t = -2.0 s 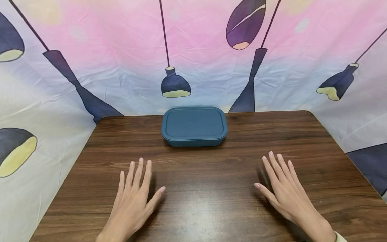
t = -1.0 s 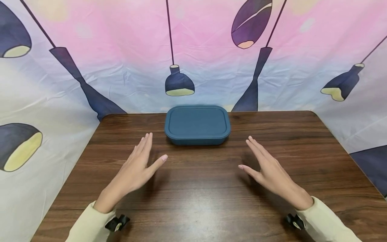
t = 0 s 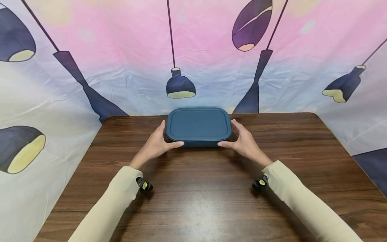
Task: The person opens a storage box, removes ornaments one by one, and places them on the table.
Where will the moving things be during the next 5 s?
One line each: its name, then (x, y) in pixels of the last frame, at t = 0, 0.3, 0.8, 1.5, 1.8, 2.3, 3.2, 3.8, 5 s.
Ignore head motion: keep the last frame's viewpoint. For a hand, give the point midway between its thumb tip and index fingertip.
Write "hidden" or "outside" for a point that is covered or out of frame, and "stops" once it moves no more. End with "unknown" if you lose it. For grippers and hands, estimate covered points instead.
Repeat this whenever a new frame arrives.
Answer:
blue box lid: (199, 124) (199, 124) (199, 123) (199, 123) (199, 124) (200, 138) (205, 171) (204, 177) (204, 179)
left hand: (168, 130) (169, 130) (169, 130) (169, 129) (167, 131) (164, 149) (166, 183) (169, 188) (162, 168)
right hand: (221, 131) (219, 130) (219, 130) (219, 129) (221, 132) (228, 146) (234, 180) (231, 186) (234, 170)

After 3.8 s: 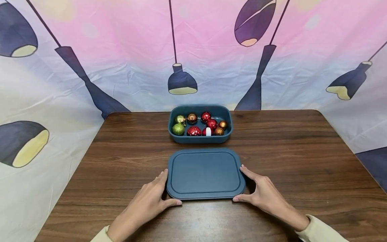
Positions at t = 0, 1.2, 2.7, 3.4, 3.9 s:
left hand: (170, 184) (163, 164) (168, 122) stops
right hand: (231, 182) (235, 167) (233, 137) (228, 124) (222, 123)

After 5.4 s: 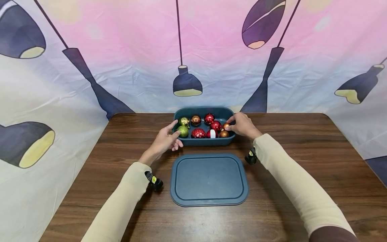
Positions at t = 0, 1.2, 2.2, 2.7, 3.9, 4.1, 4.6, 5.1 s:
small shiny orange ornament: (227, 126) (239, 116) (251, 128) (249, 128) hidden hidden hidden hidden
right hand: (221, 126) (234, 115) (247, 128) (248, 128) (232, 127) (230, 126) (224, 129) (221, 133)

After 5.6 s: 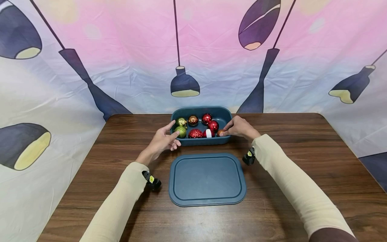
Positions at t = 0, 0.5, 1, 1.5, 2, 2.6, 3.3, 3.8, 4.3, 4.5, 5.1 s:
small matte orange ornament: (221, 133) (224, 131) (228, 126) (232, 120) (244, 119) (257, 124) (258, 130) stops
right hand: (218, 133) (220, 130) (223, 125) (228, 119) (240, 118) (253, 125) (256, 130) (257, 129) (252, 122) (245, 120) (227, 118)

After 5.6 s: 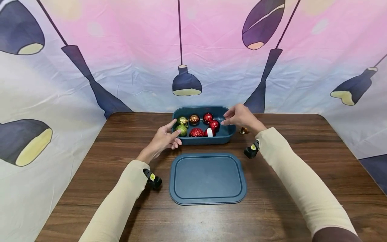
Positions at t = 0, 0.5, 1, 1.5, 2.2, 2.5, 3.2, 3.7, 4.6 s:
shiny red ornament: (214, 125) (214, 125) (214, 125) (212, 125) (214, 124) (216, 122) (228, 115) (242, 115) (269, 122)
right hand: (218, 120) (213, 123) (210, 123) (208, 125) (209, 124) (212, 121) (224, 114) (240, 114) (265, 122)

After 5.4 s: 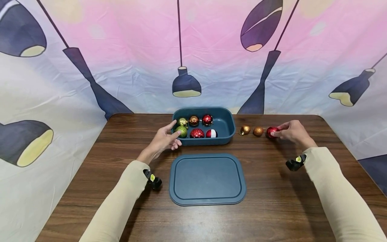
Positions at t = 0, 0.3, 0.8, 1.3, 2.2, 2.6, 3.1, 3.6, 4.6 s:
red and white ornament: (212, 134) (212, 134) (212, 134) (212, 134) (212, 134) (212, 134) (212, 134) (211, 133) (219, 126)
right hand: (271, 132) (271, 132) (274, 127) (262, 118) (228, 120) (217, 124) (210, 129) (206, 132) (214, 125)

